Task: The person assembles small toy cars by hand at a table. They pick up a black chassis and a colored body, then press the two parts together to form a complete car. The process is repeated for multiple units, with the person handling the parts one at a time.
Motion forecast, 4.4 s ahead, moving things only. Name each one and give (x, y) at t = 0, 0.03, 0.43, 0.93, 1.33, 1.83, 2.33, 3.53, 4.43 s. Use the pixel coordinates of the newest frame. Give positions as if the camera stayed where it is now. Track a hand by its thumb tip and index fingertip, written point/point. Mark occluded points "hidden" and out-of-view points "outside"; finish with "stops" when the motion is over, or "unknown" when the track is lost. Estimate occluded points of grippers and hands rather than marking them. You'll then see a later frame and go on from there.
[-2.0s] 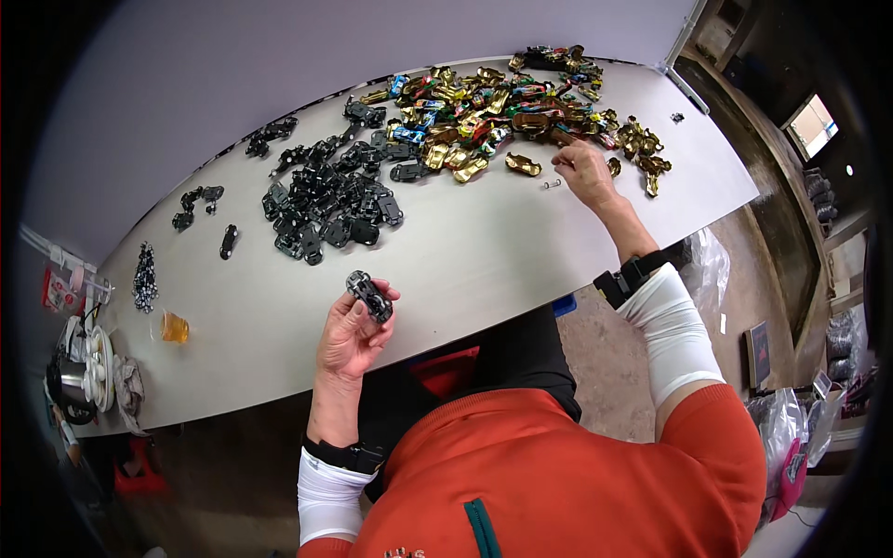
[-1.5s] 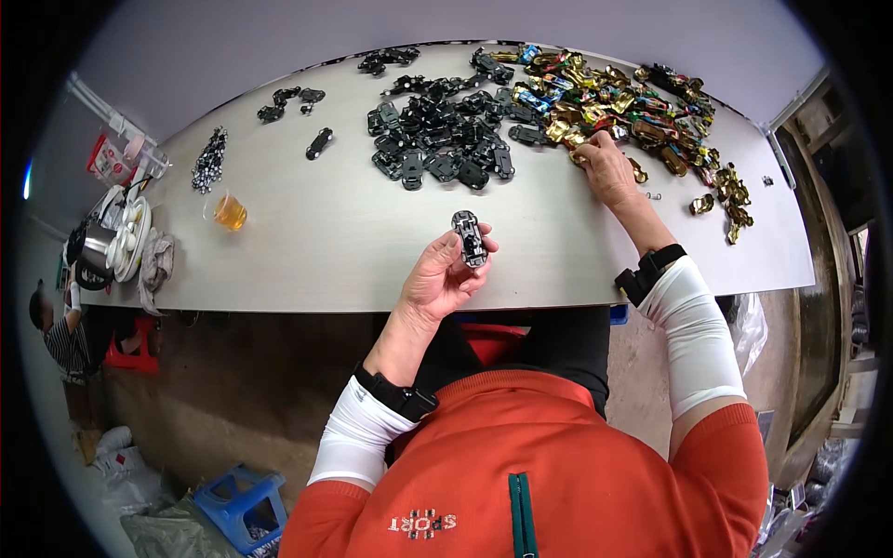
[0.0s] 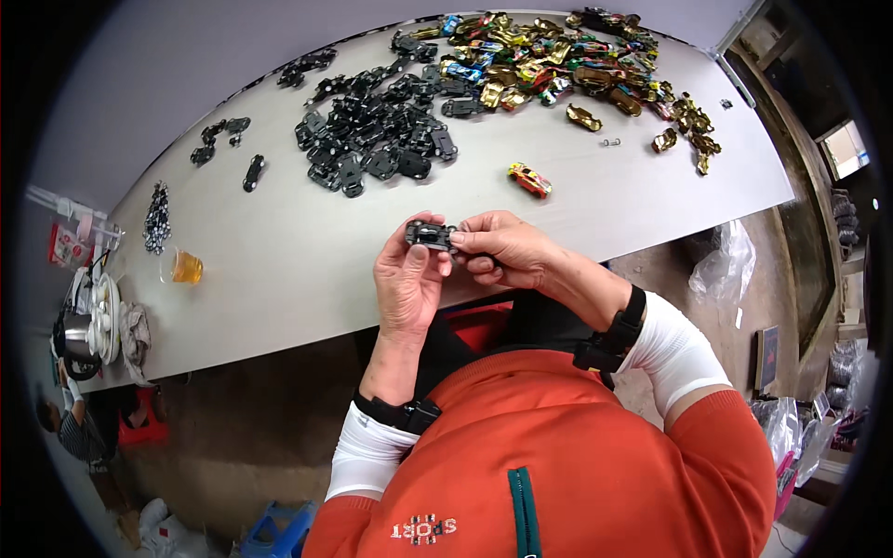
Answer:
black toy car chassis: (433, 236) (432, 236) (430, 240) (427, 243) (431, 242) (434, 243) (438, 243) (447, 257) (443, 245)
red and yellow toy car body: (529, 180) (529, 180) (529, 180) (534, 177) (536, 185) (480, 232) (469, 236) (451, 253) (453, 238)
left hand: (411, 246)/(416, 218) (417, 244)/(421, 215) (412, 244)/(424, 220) (411, 246)/(423, 223) (416, 247)/(426, 221) (422, 248)/(429, 222) (431, 251)/(434, 221) (459, 262)/(456, 234) (437, 235)/(441, 230)
right hand: (451, 235)/(460, 248) (451, 235)/(460, 247) (543, 165)/(542, 162) (550, 173)/(524, 175) (550, 184)/(535, 170) (483, 240)/(478, 233) (475, 246)/(470, 234) (472, 271)/(452, 238) (490, 254)/(472, 249)

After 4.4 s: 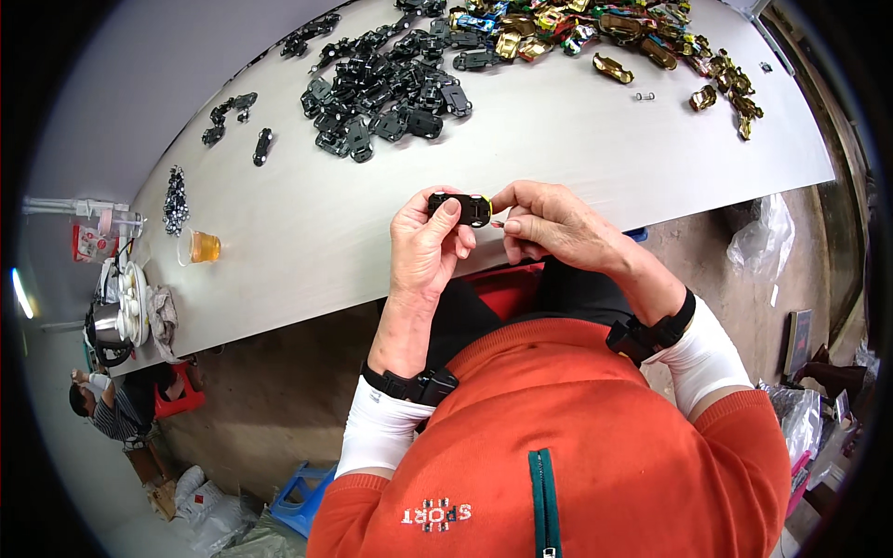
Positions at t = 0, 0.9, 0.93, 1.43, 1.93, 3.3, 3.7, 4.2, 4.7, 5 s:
black toy car chassis: (459, 209) (458, 209) (459, 208) (458, 197) (452, 186) (481, 226) (493, 310) hidden hidden hidden
red and yellow toy car body: (466, 202) (463, 202) (465, 201) (465, 192) (454, 178) hidden hidden hidden hidden hidden
green and gold toy car body: (613, 68) (613, 68) (613, 68) (613, 68) (613, 68) (613, 68) (613, 68) (613, 68) (573, 126) (584, 125)
small black-handled screwdriver: (502, 226) hidden hidden hidden (489, 191) (508, 217) (610, 175) hidden hidden hidden
left hand: (451, 198)/(457, 192) (457, 197)/(454, 192) (458, 197)/(454, 192) (456, 184)/(457, 186) (454, 182)/(450, 177) (487, 223)/(498, 216) (496, 299)/(506, 296) (495, 321)/(495, 295) (358, 171)/(346, 159) (371, 139)/(352, 138)
right hand: (510, 219)/(491, 213) (496, 212)/(496, 214) (495, 211)/(495, 212) (501, 209)/(494, 210) (492, 194)/(485, 203) (509, 218)/(509, 228) (602, 154)/(590, 160) (625, 93)/(628, 88) (586, 115)/(585, 112) (591, 125)/(583, 112)

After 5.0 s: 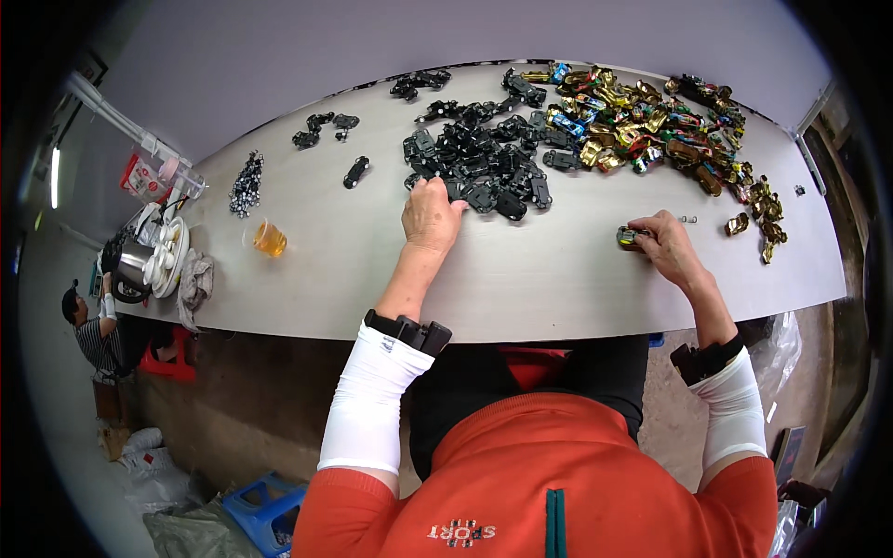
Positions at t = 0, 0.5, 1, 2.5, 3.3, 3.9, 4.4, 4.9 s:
black toy car chassis: (449, 193) (481, 249) (510, 273) (520, 285) (535, 292) (538, 313) (510, 278) (514, 288)
green and gold toy car body: (635, 237) (609, 243) (595, 256) (529, 282) (543, 287) (547, 306) (516, 270) hidden
small black-handled screwdriver: hidden hidden hidden (556, 292) (575, 288) (580, 296) (562, 299) (543, 303)
left hand: (456, 202)/(440, 196) (466, 245)/(482, 220) (495, 269)/(510, 249) (523, 291)/(523, 264) (538, 300)/(542, 264) (542, 310)/(547, 281) (506, 268)/(504, 261) (512, 280)/(512, 271)
right hand: (639, 237)/(635, 225) (611, 258)/(613, 240) (596, 267)/(598, 242) (533, 306)/(540, 273) (549, 293)/(546, 280) (550, 304)/(559, 289) (564, 304)/(547, 294) (546, 303)/(536, 304)

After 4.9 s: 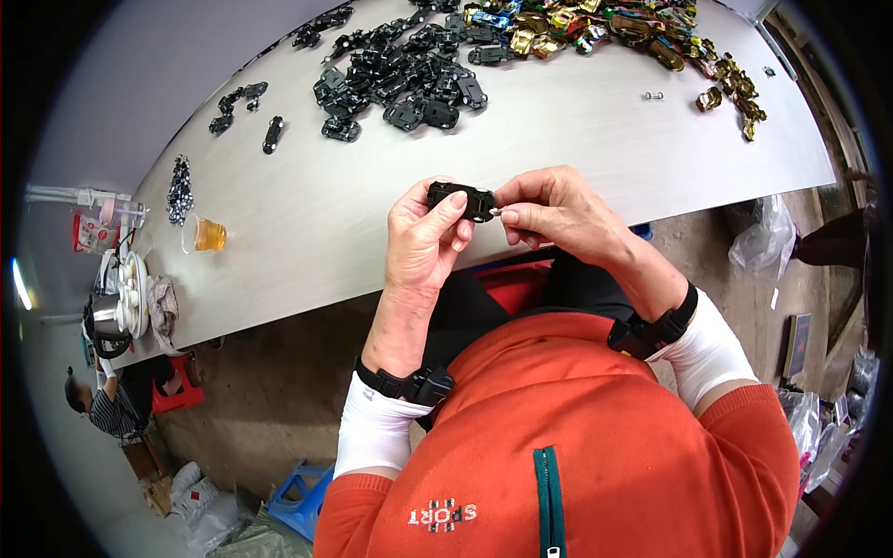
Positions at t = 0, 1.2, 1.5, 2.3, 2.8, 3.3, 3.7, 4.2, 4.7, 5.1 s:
black toy car chassis: (462, 202) (481, 216) (489, 214) (496, 208) hidden hidden hidden hidden hidden hidden
black toy car chassis: (472, 92) (472, 92) (472, 92) (472, 92) (472, 92) (470, 81) (491, 122) (459, 149) (466, 166) (466, 167)
blue and gold toy car body: hidden hidden hidden hidden (589, 30) (589, 30) (589, 30) (589, 30) (590, 35) (557, 102)
small black-handled screwdriver: (501, 212) (512, 211) (527, 201) (528, 191) (538, 178) (547, 165) (554, 154) hidden hidden hidden
left hand: (457, 194)/(456, 184) (486, 217)/(494, 207) (500, 215)/(504, 207) (500, 208)/(507, 205) (505, 257)/(503, 264) (501, 284)/(511, 276) (474, 137)/(478, 120) (442, 157)/(454, 142) (444, 172)/(460, 152) (450, 172)/(463, 148)
right hand: (503, 211)/(493, 215) (519, 209)/(504, 209) (514, 209)/(507, 213) (537, 186)/(522, 193) (591, 129)/(588, 129) (485, 100)/(489, 87) (522, 124)/(524, 131) (505, 143)/(506, 142) (602, 49)/(597, 29) (564, 126)/(562, 106)

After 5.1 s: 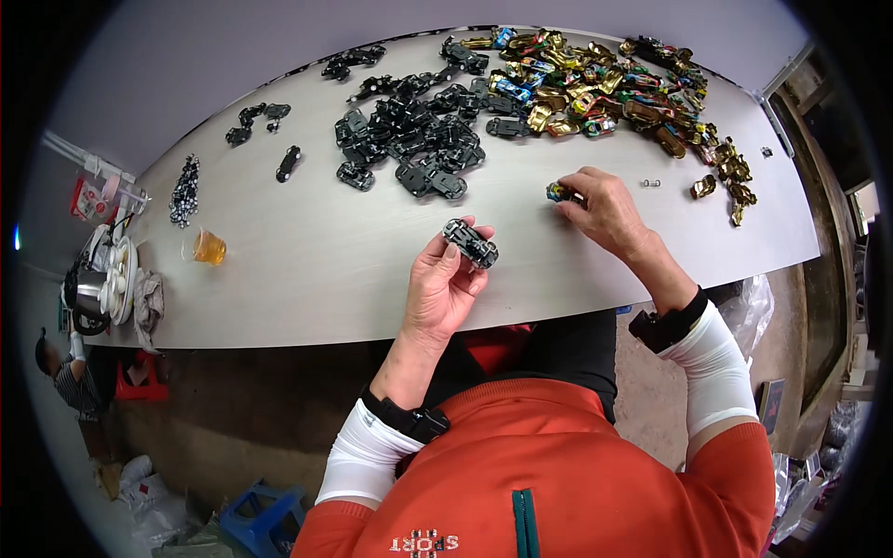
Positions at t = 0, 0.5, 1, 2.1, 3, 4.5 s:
black toy car chassis: (470, 243) (477, 252) (485, 254) (485, 268) (491, 292) (493, 274)
blue and gold toy car body: (562, 193) (532, 218) (527, 255) (491, 269) (492, 291) hidden
small black-handled screwdriver: hidden (558, 217) hidden (529, 264) (543, 265) (521, 268)
left hand: (453, 242)/(468, 219) (458, 245)/(479, 224) (471, 252)/(478, 227) (491, 275)/(485, 239) (499, 289)/(499, 253) (489, 270)/(489, 259)
right hand: (563, 206)/(564, 186) (533, 232)/(528, 206) (528, 250)/(527, 233) (507, 271)/(497, 242) (514, 268)/(502, 255) (521, 268)/(508, 265)

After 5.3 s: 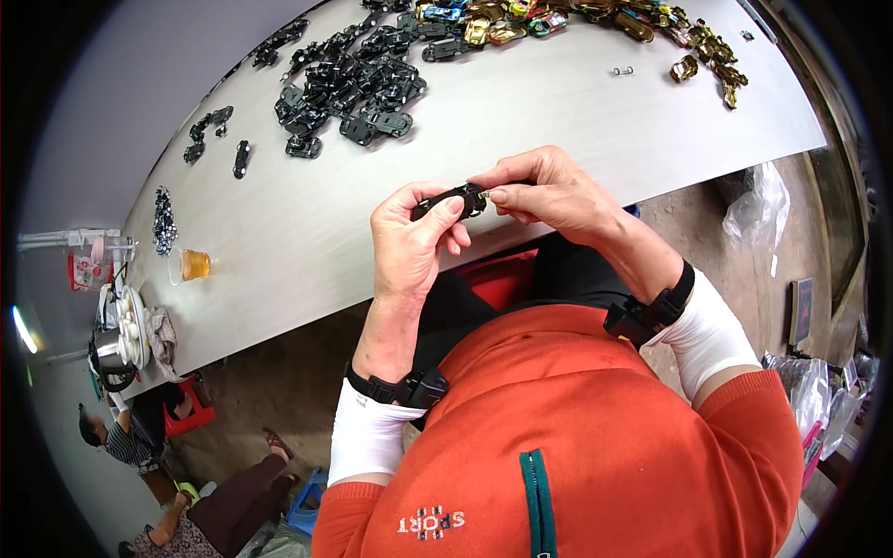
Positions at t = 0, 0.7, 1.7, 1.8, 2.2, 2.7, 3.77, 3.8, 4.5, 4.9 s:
black toy car chassis: (449, 204) (439, 198) (458, 194) (458, 197) (415, 217) (433, 216) (439, 223) stops
small black-handled screwdriver: (500, 190) (497, 166) hidden hidden hidden (473, 209) (480, 221) (480, 221) (479, 221) (480, 212)
left hand: (455, 198)/(452, 194) (449, 195)/(444, 186) (439, 217)/(433, 191) (442, 215)/(427, 186) (427, 215)/(430, 204) (438, 217)/(443, 203) (447, 222)/(452, 208) stops
right hand: (493, 196)/(474, 188) (492, 182)/(478, 179) (462, 197)/(470, 201) (463, 188)/(469, 196) (458, 202)/(441, 202) (476, 206)/(471, 220) (480, 217)/(473, 226) (481, 218)/(473, 226) (477, 218)/(474, 223) (476, 211)/(474, 217)

